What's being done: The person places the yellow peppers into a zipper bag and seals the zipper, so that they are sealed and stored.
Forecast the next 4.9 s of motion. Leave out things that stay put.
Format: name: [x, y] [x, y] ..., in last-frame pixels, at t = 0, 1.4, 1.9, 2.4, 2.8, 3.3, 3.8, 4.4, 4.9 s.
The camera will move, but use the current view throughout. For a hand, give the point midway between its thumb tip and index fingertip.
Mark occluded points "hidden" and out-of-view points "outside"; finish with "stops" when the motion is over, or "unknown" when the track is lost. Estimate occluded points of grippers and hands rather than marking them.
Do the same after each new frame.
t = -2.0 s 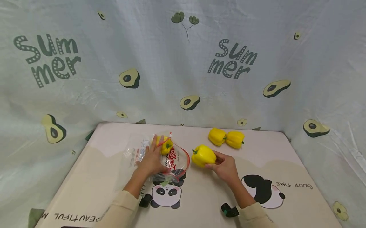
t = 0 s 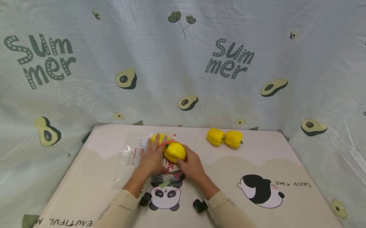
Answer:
yellow bell pepper: [160, 140] [153, 137] [149, 138] [146, 137] [144, 137] stops
yellow bell pepper: [175, 152] [171, 147] [168, 144] [166, 143] [163, 141] stops
right hand: [176, 152] [175, 150] [173, 148] [172, 147] [171, 146] [170, 149] [177, 144] [198, 137] [219, 131]

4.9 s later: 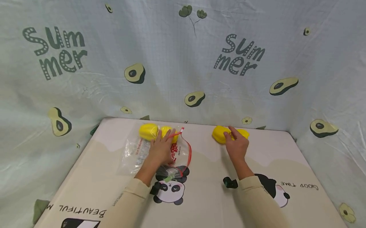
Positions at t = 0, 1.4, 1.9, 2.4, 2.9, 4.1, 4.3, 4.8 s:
yellow bell pepper: [241, 135] [239, 138] [239, 140] [240, 140] [239, 144] [230, 149] [228, 150] [223, 152]
right hand: [225, 129] [242, 137] [242, 138] [243, 139] [241, 143] [232, 147] [230, 148] [225, 149]

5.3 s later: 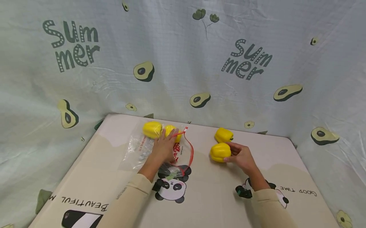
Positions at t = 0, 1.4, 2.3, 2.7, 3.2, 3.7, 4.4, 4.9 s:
yellow bell pepper: [220, 153] [195, 154] [185, 151] [181, 152] [179, 151] [177, 151] [173, 150] [171, 150]
right hand: [221, 151] [196, 151] [185, 149] [181, 149] [178, 148] [178, 148] [174, 148] [173, 149]

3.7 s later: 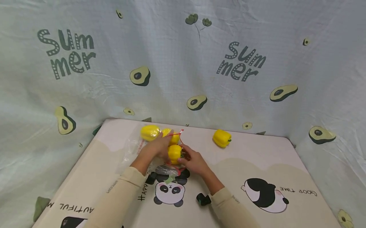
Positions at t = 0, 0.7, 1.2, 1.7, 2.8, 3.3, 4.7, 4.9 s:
yellow bell pepper: [174, 154] [170, 153] [168, 153] [164, 152] stops
right hand: [176, 151] [171, 151] [171, 152] [167, 152] [189, 146] [169, 154] [196, 140] [200, 139]

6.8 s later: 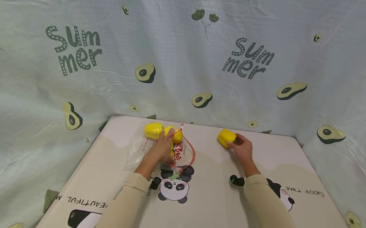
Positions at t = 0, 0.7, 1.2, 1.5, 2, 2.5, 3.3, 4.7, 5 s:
yellow bell pepper: [170, 151] [170, 151] [170, 151] [170, 151] [170, 151] [170, 151] [170, 151] [159, 147] [158, 146]
yellow bell pepper: [226, 138] [222, 142] [217, 144] [214, 146] [208, 149] [203, 151] [190, 155] [179, 153] [178, 153]
right hand: [230, 138] [226, 140] [221, 143] [219, 145] [213, 147] [207, 150] [193, 152] [180, 151] [179, 152]

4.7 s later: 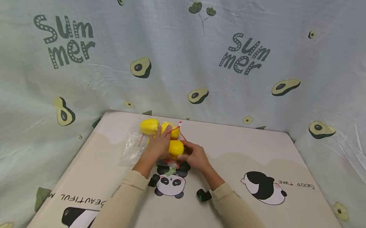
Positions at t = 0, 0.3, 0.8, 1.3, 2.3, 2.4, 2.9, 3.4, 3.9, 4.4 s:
yellow bell pepper: [156, 143] [154, 142] [151, 141] [148, 140] [141, 141] stops
yellow bell pepper: [176, 149] [175, 149] [173, 148] [170, 146] hidden hidden hidden [166, 142] stops
right hand: [176, 148] [175, 148] [174, 145] [171, 144] [166, 146] [166, 146] [185, 130] [182, 123] stops

